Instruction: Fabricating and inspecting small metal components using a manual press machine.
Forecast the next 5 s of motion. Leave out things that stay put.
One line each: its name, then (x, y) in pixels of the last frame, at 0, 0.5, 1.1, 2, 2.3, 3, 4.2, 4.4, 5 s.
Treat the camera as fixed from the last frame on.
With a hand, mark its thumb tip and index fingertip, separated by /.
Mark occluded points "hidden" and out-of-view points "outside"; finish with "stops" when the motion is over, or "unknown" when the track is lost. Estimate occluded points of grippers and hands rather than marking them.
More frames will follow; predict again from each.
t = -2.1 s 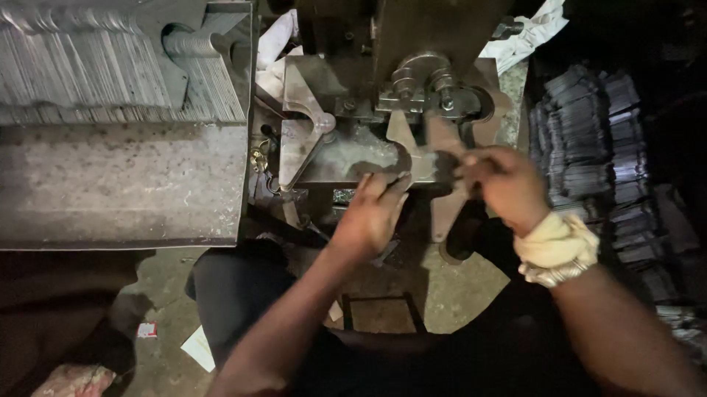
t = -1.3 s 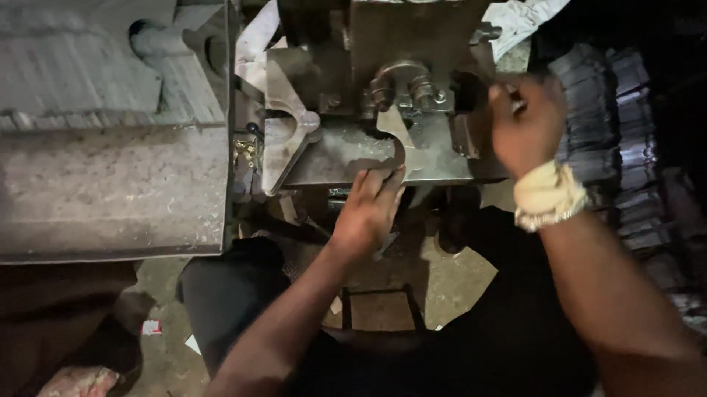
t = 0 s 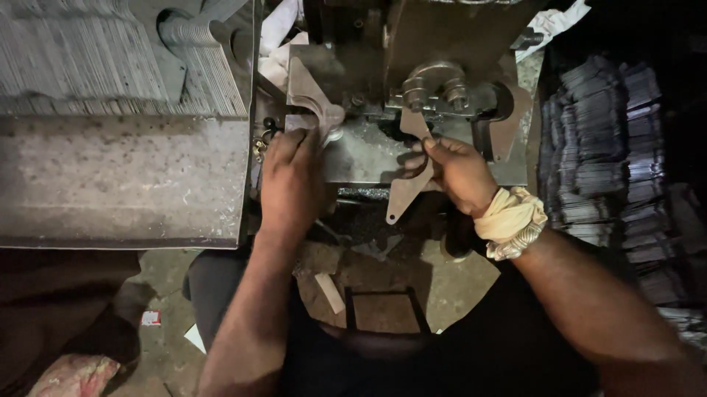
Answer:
flat notched metal plate: (422, 163) (469, 181) (520, 117) (522, 114) (522, 114) (522, 114) hidden hidden hidden
flat notched metal plate: (324, 112) (435, 163) (440, 158) (425, 195) (425, 163) (428, 163) (527, 106) stops
flat notched metal plate: hidden (324, 118) (324, 118) (324, 118) (324, 118) (416, 170) (437, 158) (432, 167) (427, 164)
left hand: (317, 161)/(317, 128) (415, 208)/(426, 179) (427, 202)/(430, 171) (340, 165)/(335, 138) (316, 162)/(312, 133) (395, 211)/(405, 186) (427, 200)/(431, 173) (421, 209)/(423, 189) (321, 158)/(312, 135)
right hand: (428, 139)/(416, 152) (477, 169)/(471, 165) (532, 96)/(533, 88) (429, 195)/(421, 190) (428, 138)/(417, 147) (444, 144)/(435, 154) (461, 176)/(452, 145) (429, 196)/(420, 167) (432, 134)/(421, 146)

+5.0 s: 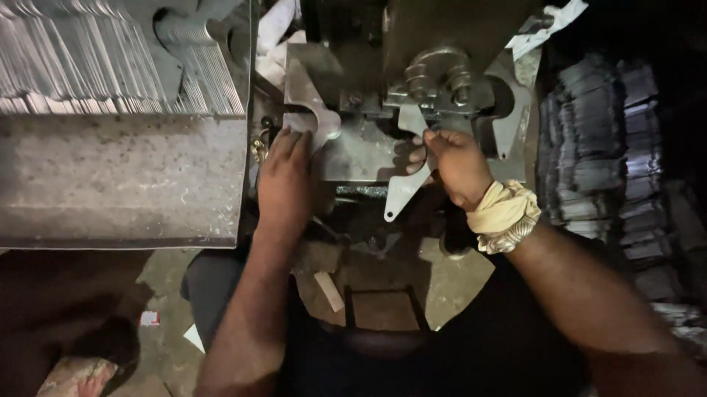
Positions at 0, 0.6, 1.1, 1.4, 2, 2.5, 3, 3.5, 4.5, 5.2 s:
flat notched metal plate: (422, 163) (421, 160) (542, 135) (533, 117) (521, 105) (521, 105) (521, 105) (521, 105) hidden hidden
flat notched metal plate: (320, 117) (316, 112) (430, 166) (435, 157) (430, 152) (415, 170) (423, 160) (424, 159) (515, 111) (507, 81)
flat notched metal plate: hidden hidden (322, 119) (322, 119) (322, 119) (322, 119) (322, 119) (334, 114) (434, 155) (433, 156)
left hand: (316, 157)/(306, 134) (311, 151)/(310, 125) (419, 208)/(426, 184) (424, 198)/(429, 169) (418, 198)/(426, 168) (408, 208)/(411, 188) (317, 156)/(307, 133) (327, 170)/(335, 137) (426, 197)/(433, 168) (422, 206)/(431, 181)
right hand: (427, 133)/(416, 145) (431, 145)/(423, 147) (556, 122)/(548, 124) (550, 98)/(545, 98) (472, 150)/(468, 134) (425, 199)/(411, 175) (427, 133)/(415, 145) (426, 132)/(415, 149) (533, 88)/(540, 79) (474, 134)/(509, 106)

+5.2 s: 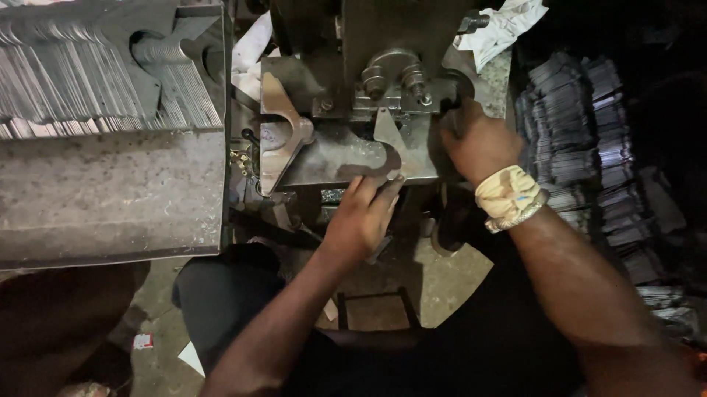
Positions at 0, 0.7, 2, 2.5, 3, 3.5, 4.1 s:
flat notched metal plate: (466, 79) (467, 100) (467, 100) hidden hidden hidden hidden
flat notched metal plate: (401, 154) (397, 186) (394, 157) (495, 103) (479, 99) stops
flat notched metal plate: (296, 129) (296, 129) (386, 159) (403, 152) (403, 152) (399, 189) (394, 161)
left hand: (393, 202)/(399, 177) (312, 175)/(309, 139) (363, 211)/(372, 184) (397, 192)/(395, 164) (395, 193)/(394, 164) (380, 206)/(379, 175) (293, 162)/(285, 143)
right hand: (441, 132)/(471, 103) (397, 192)/(388, 187) (404, 139)/(398, 146) (514, 86)/(508, 86) (492, 92)/(493, 84) (404, 196)/(396, 174) (398, 134)/(390, 146)

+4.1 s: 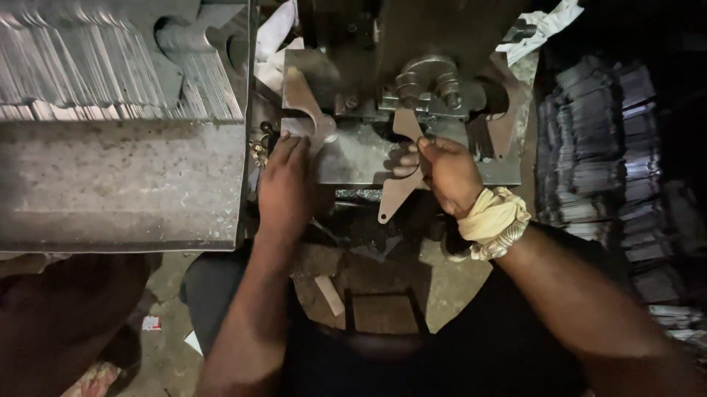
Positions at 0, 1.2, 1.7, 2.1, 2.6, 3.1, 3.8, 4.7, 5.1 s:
flat notched metal plate: (415, 165) (526, 110) (519, 104) (519, 104) (519, 104) (519, 104) hidden hidden hidden
flat notched metal plate: (317, 124) (426, 160) (429, 160) (416, 189) (418, 164) (420, 163) (526, 112) (523, 107) (523, 107)
flat notched metal plate: hidden (321, 127) (321, 127) (321, 127) (321, 127) (361, 145) (430, 161) (414, 202) (425, 169)
left hand: (312, 161)/(305, 140) (418, 201)/(422, 173) (419, 202)/(424, 175) (392, 220)/(391, 180) (310, 163)/(303, 138) (342, 186)/(344, 164) (421, 200)/(423, 174) (401, 219)/(402, 188) (314, 161)/(304, 140)
right hand: (423, 138)/(412, 150) (537, 87)/(536, 93) (501, 141)/(496, 120) (429, 213)/(415, 194) (425, 138)/(416, 151) (428, 140)/(420, 148) (545, 89)/(537, 90) (435, 211)/(420, 190) (430, 149)/(418, 157)

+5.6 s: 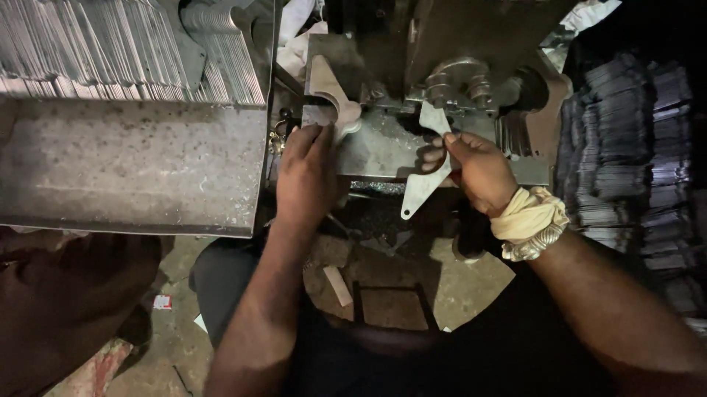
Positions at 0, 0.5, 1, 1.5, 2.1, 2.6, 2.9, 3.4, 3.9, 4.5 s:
flat notched metal plate: (440, 160) (534, 160) (535, 111) (545, 102) (545, 102) (545, 102) (545, 102) hidden hidden hidden
flat notched metal plate: (340, 110) (447, 161) (451, 160) (452, 159) (451, 172) (435, 161) (436, 167) (574, 121) (553, 105) (553, 105)
flat notched metal plate: hidden (340, 120) (340, 120) (340, 120) (340, 120) (340, 120) (412, 161) (441, 159) (447, 158) (422, 175)
left hand: (338, 167)/(328, 128) (433, 208)/(442, 180) (438, 201)/(443, 169) (435, 205)/(447, 179) (324, 160)/(315, 135) (322, 151)/(324, 127) (378, 206)/(393, 181) (433, 200)/(436, 171) (434, 202)/(439, 172) (370, 177)/(373, 151)
right hand: (448, 135)/(434, 146) (555, 149)/(545, 148) (554, 77)/(557, 73) (482, 180)/(467, 154) (459, 151)/(443, 159) (442, 138)/(430, 144) (449, 150)/(437, 154) (589, 109)/(582, 102) (573, 96)/(572, 85) (439, 197)/(432, 183)

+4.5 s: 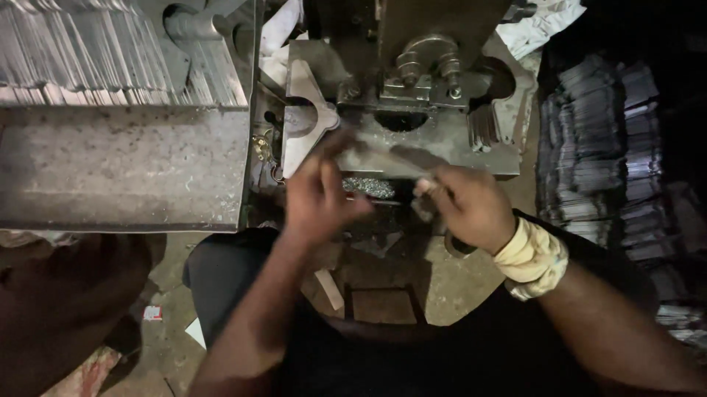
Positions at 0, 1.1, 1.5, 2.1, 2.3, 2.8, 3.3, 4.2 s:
flat notched metal plate: (407, 168) (437, 170) (557, 131) (533, 95) stops
flat notched metal plate: (319, 116) (379, 150) (429, 149) (437, 150) (438, 149) (430, 169) (420, 155) (433, 167)
flat notched metal plate: hidden (327, 121) (327, 121) (327, 121) (327, 121) (327, 121) (327, 121) (410, 160)
left hand: (354, 168)/(357, 145) (358, 192)/(363, 170) (416, 192)/(422, 164) (425, 191)/(430, 163) (424, 195)/(433, 168) (307, 164)/(305, 132) (306, 155)/(308, 130) (387, 203)/(399, 174)
right hand: (422, 188)/(416, 175) (452, 154)/(443, 158) (579, 116)/(572, 113) (557, 91)/(561, 79) (466, 175)/(449, 147) (437, 153)/(423, 161) (424, 131)/(413, 141) (445, 155)/(438, 160)

